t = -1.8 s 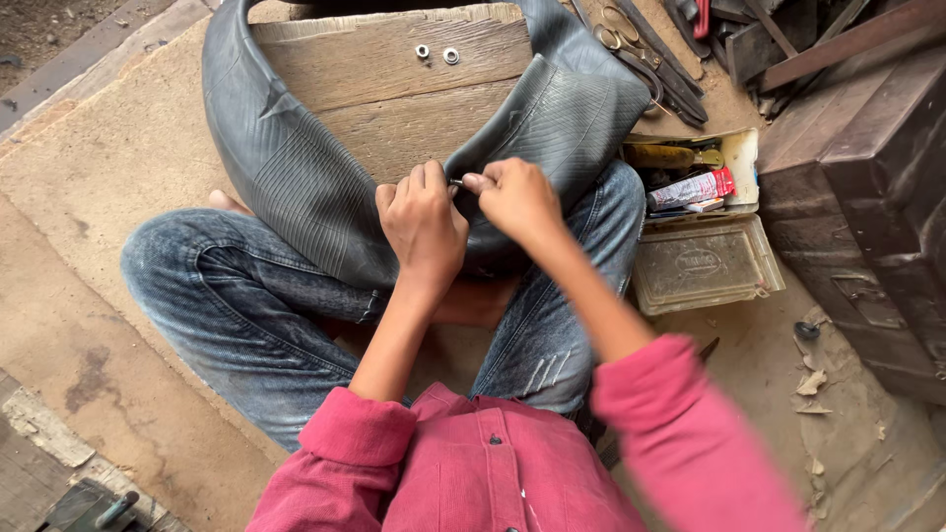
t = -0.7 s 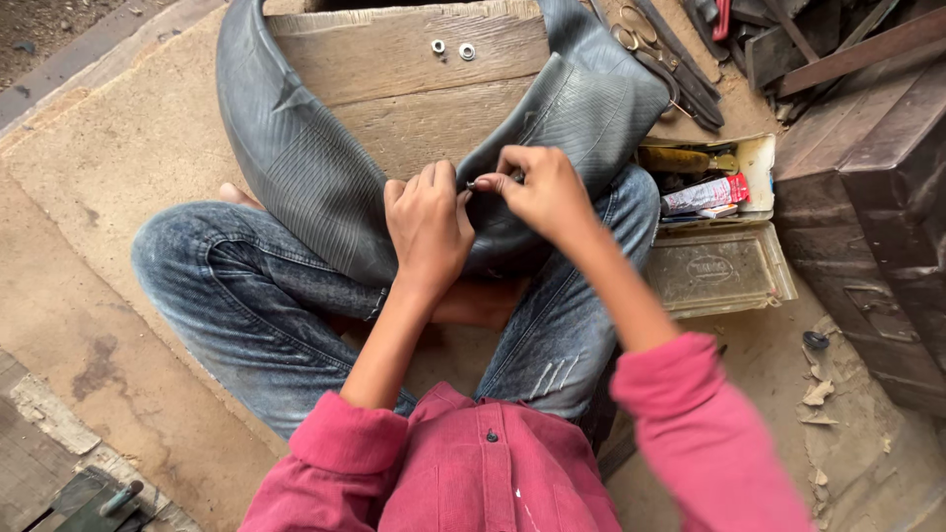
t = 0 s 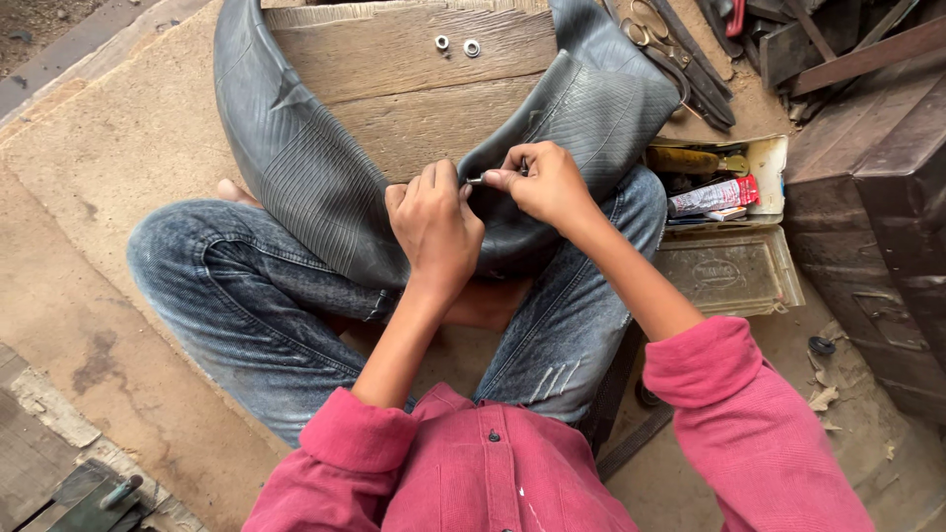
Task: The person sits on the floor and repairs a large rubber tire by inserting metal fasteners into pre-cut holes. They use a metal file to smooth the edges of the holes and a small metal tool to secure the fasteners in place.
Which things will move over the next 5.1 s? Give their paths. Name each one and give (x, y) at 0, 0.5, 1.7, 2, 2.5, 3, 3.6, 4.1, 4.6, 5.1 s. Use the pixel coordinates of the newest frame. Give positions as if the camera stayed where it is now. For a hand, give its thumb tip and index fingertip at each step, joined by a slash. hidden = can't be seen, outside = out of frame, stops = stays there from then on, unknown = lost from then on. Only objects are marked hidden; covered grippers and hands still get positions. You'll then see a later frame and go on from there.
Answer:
gray rubber inner tube: (343, 202) (344, 202) (326, 193) (328, 193) (332, 192) (335, 192) (340, 192) (336, 181) (327, 176) (327, 184)
small metal valve stem: (480, 180) (483, 185) (504, 184) (491, 179) (491, 175) (489, 168) (480, 179) (484, 165) (543, 177) (519, 182)
left hand: (465, 186)/(456, 187) (469, 192)/(458, 188) (461, 187)/(445, 147) (444, 191)/(447, 163) (467, 190)/(447, 176) (474, 191)/(452, 171) (486, 194)/(454, 166) (478, 181)/(453, 167) (472, 206)/(456, 143) (457, 183)/(452, 169)
right hand: (488, 178)/(508, 183) (487, 178)/(510, 185) (511, 190)/(522, 179) (501, 182)/(504, 177) (497, 171)/(504, 182) (495, 166)/(518, 160) (486, 166)/(496, 143) (494, 156)/(506, 158) (550, 184)/(555, 184) (518, 196)/(528, 194)

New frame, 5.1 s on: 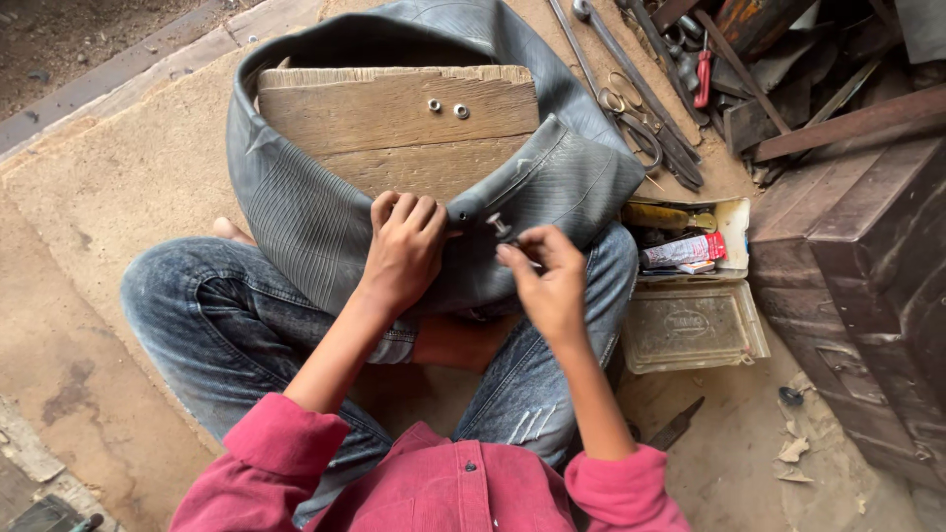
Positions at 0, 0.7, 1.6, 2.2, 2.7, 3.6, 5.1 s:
small metal valve stem: (506, 232) (490, 230) (481, 226) (482, 226) (476, 231) (480, 228) (470, 234)
left hand: (448, 230)/(444, 217) (454, 236)/(441, 224) (470, 262)/(446, 225) (467, 237)/(446, 219) (457, 234)/(446, 226) (457, 242)/(444, 230) (455, 244)/(437, 231)
right hand: (504, 245)/(514, 243) (496, 240)/(501, 234) (493, 234)/(488, 215) (487, 237)/(503, 215) (478, 239)/(499, 238) (470, 237)/(494, 229) (471, 237)/(487, 238)

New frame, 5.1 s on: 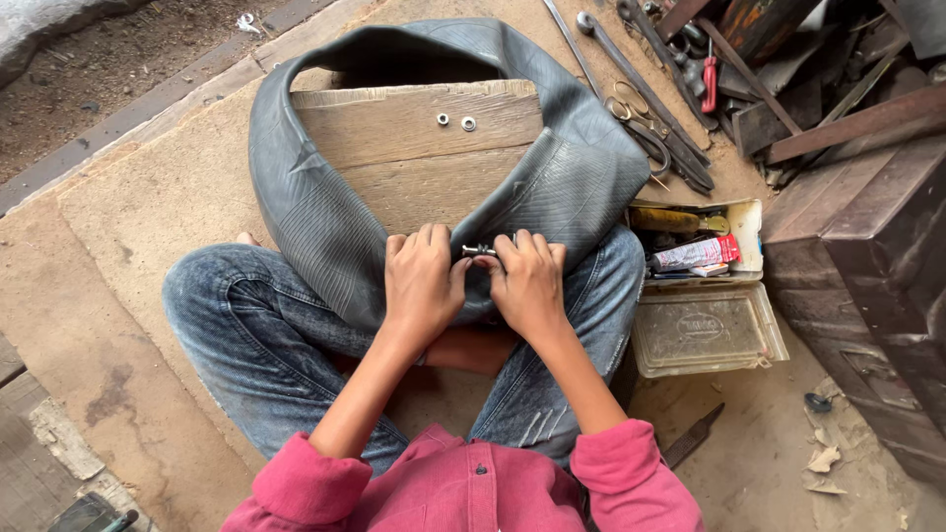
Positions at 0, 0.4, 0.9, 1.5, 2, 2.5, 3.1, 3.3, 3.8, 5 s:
left hand: (466, 262)/(447, 249) (476, 263)/(444, 253) (463, 257)/(444, 253) (476, 262)/(452, 260) (470, 263)/(452, 260) (464, 264)/(453, 259) (452, 260)/(443, 250) (451, 258)/(434, 230) (444, 251)/(435, 248) (455, 259)/(446, 256)

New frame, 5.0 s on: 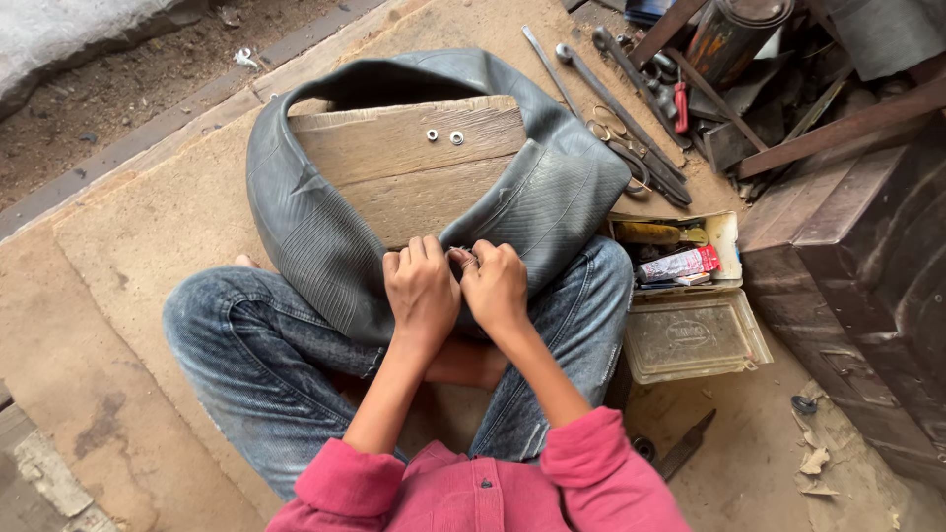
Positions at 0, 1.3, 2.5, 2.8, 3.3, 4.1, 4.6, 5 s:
small metal valve stem: (463, 253) (463, 259) (458, 251) (454, 247) (451, 247) (449, 250) (441, 250) (450, 259)
right hand: (456, 250)/(475, 265) (464, 272)/(463, 268) (466, 249)/(468, 252) (462, 248)/(465, 252) (458, 247)/(466, 255) (453, 246)/(454, 261) (447, 248)/(453, 258) (458, 258)/(459, 268)

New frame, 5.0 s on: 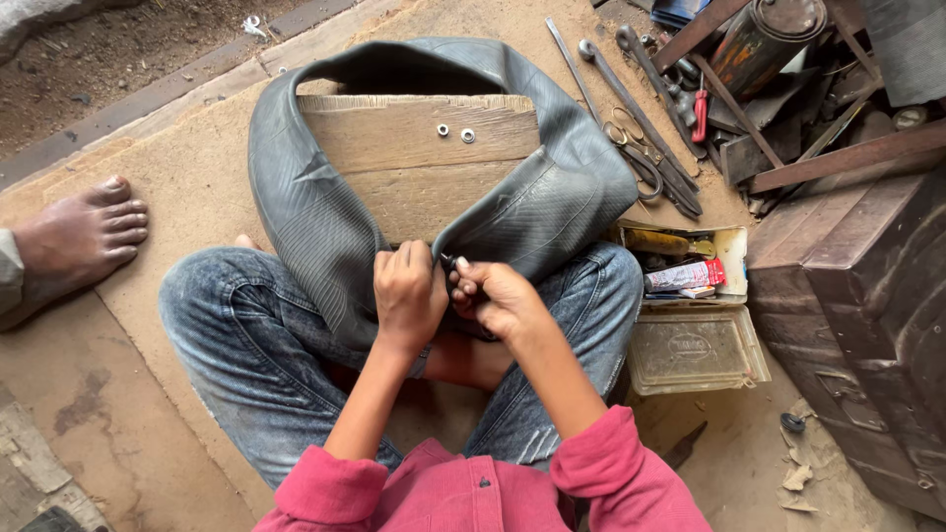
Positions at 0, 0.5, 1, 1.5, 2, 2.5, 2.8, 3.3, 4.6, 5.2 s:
small metal valve stem: (451, 262) (455, 261) (452, 261) (504, 255) (470, 250) (476, 255) (469, 251) (462, 255) (466, 252) (460, 247)
left hand: (437, 260)/(429, 265) (438, 260)/(426, 258) (438, 263)/(424, 256) (455, 263)/(443, 217) (433, 256)/(438, 238) (432, 259)/(432, 247) (429, 260)/(432, 250) (431, 256)/(428, 252) (445, 257)/(439, 249) (437, 256)/(437, 245)
right hand: (459, 260)/(459, 271) (475, 296)/(467, 258) (468, 274)/(471, 259) (507, 261)/(497, 278) (475, 260)/(483, 270) (484, 259)/(491, 273) (480, 250)/(491, 251) (473, 254)/(478, 273) (472, 251)/(483, 251) (460, 249)/(477, 251)

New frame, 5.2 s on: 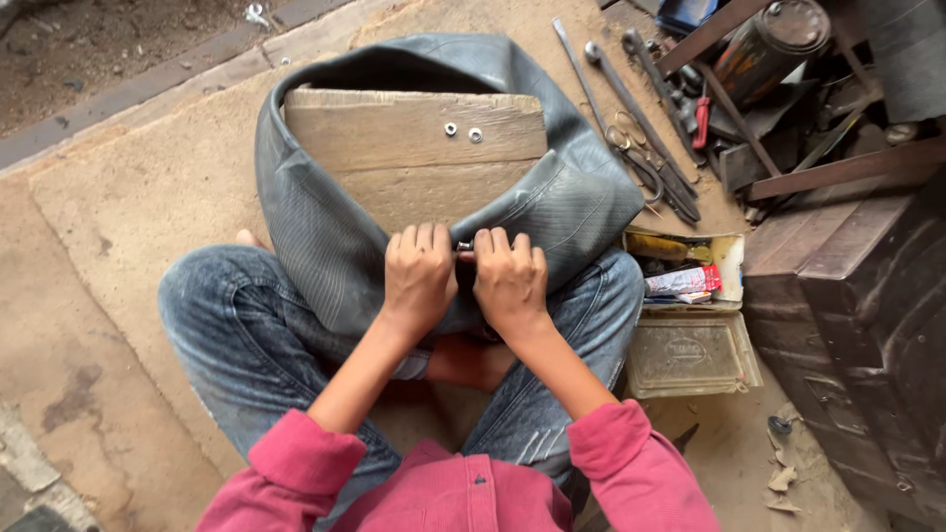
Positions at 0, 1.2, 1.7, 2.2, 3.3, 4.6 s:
small metal valve stem: (467, 247) (471, 245) (479, 237) (469, 235) (477, 226) (478, 249)
left hand: (444, 255)/(444, 244) (454, 248)/(444, 243) (459, 238)/(446, 232) (453, 236)/(439, 237) (460, 230)/(447, 227) (443, 255)/(449, 228)
right hand: (468, 248)/(484, 251) (475, 245)/(482, 253) (485, 242)/(495, 242) (478, 241)/(484, 253) (483, 230)/(488, 241) (484, 252)/(483, 258)

